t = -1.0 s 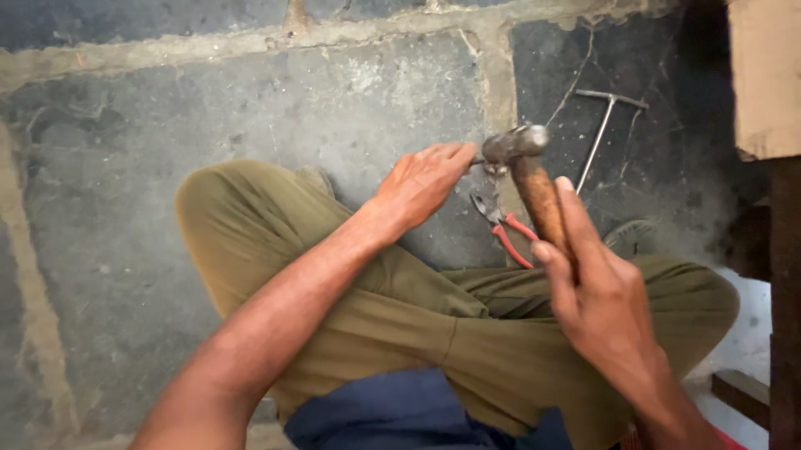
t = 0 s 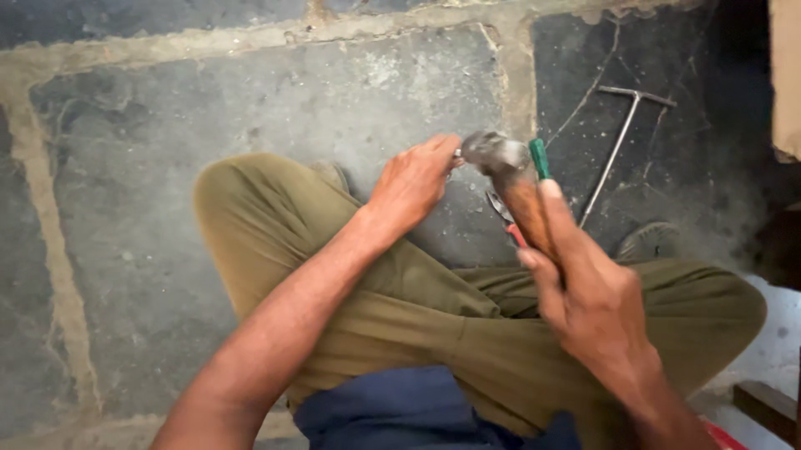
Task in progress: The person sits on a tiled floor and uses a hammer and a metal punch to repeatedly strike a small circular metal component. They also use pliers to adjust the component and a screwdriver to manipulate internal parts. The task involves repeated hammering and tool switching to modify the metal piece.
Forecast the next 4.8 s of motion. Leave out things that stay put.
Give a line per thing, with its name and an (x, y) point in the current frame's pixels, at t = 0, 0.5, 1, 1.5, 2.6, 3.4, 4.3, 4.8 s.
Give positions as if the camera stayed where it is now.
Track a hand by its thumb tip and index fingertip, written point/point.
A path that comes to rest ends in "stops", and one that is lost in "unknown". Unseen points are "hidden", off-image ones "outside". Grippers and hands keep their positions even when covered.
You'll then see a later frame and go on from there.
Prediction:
ball-peen hammer with wooden handle: (523, 206) (568, 207) (632, 148) (582, 150) (559, 161) (559, 161) (566, 158) (583, 234)
thin metal punch: (456, 156) (456, 152) (479, 158) (469, 163) (540, 156) (525, 188) (508, 176) (503, 177)
left hand: (452, 162)/(451, 155) (459, 159)/(451, 157) (470, 167)/(470, 163) (464, 204)/(439, 136) (464, 198)/(472, 167) (490, 188)/(504, 170) (488, 180)/(496, 173) (486, 181)/(496, 175)
right hand: (528, 250)/(553, 187) (560, 251)/(605, 187) (608, 188)/(657, 145) (549, 171)/(588, 130) (550, 134)/(546, 144) (510, 184)/(519, 160) (553, 168)/(582, 149) (577, 266)/(611, 207)

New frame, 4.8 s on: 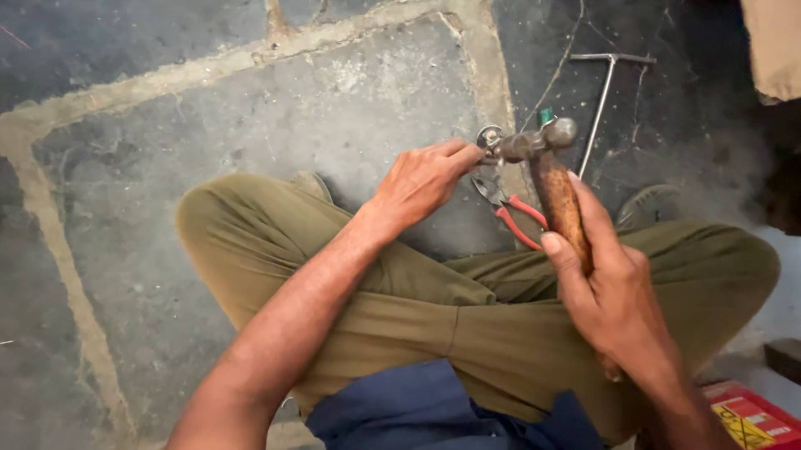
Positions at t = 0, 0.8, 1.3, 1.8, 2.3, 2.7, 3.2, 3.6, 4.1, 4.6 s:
ball-peen hammer with wooden handle: (559, 206) (543, 226) (613, 220) (596, 223) (554, 220) (598, 222) (624, 230) (582, 218) (586, 225) (635, 244)
thin metal punch: (483, 160) (478, 162) (469, 151) (473, 156) (481, 164) (483, 163) (482, 160) (477, 161) (471, 159) (470, 162)
left hand: (467, 167)/(476, 159) (457, 171)/(467, 165) (461, 167)/(464, 152) (453, 171)/(467, 160) (462, 173)/(478, 163) (462, 172)/(478, 165) (458, 170)/(480, 161) (456, 166)/(476, 160) (454, 166)/(467, 160) (446, 172)/(465, 160)
right hand: (560, 239)/(586, 175) (565, 256)/(575, 197) (593, 255)/(615, 204) (581, 263)/(604, 208) (553, 259)/(582, 189) (585, 258)/(636, 183) (612, 272)/(668, 204) (566, 249)/(606, 175) (570, 270)/(615, 198) (590, 270)/(654, 199)

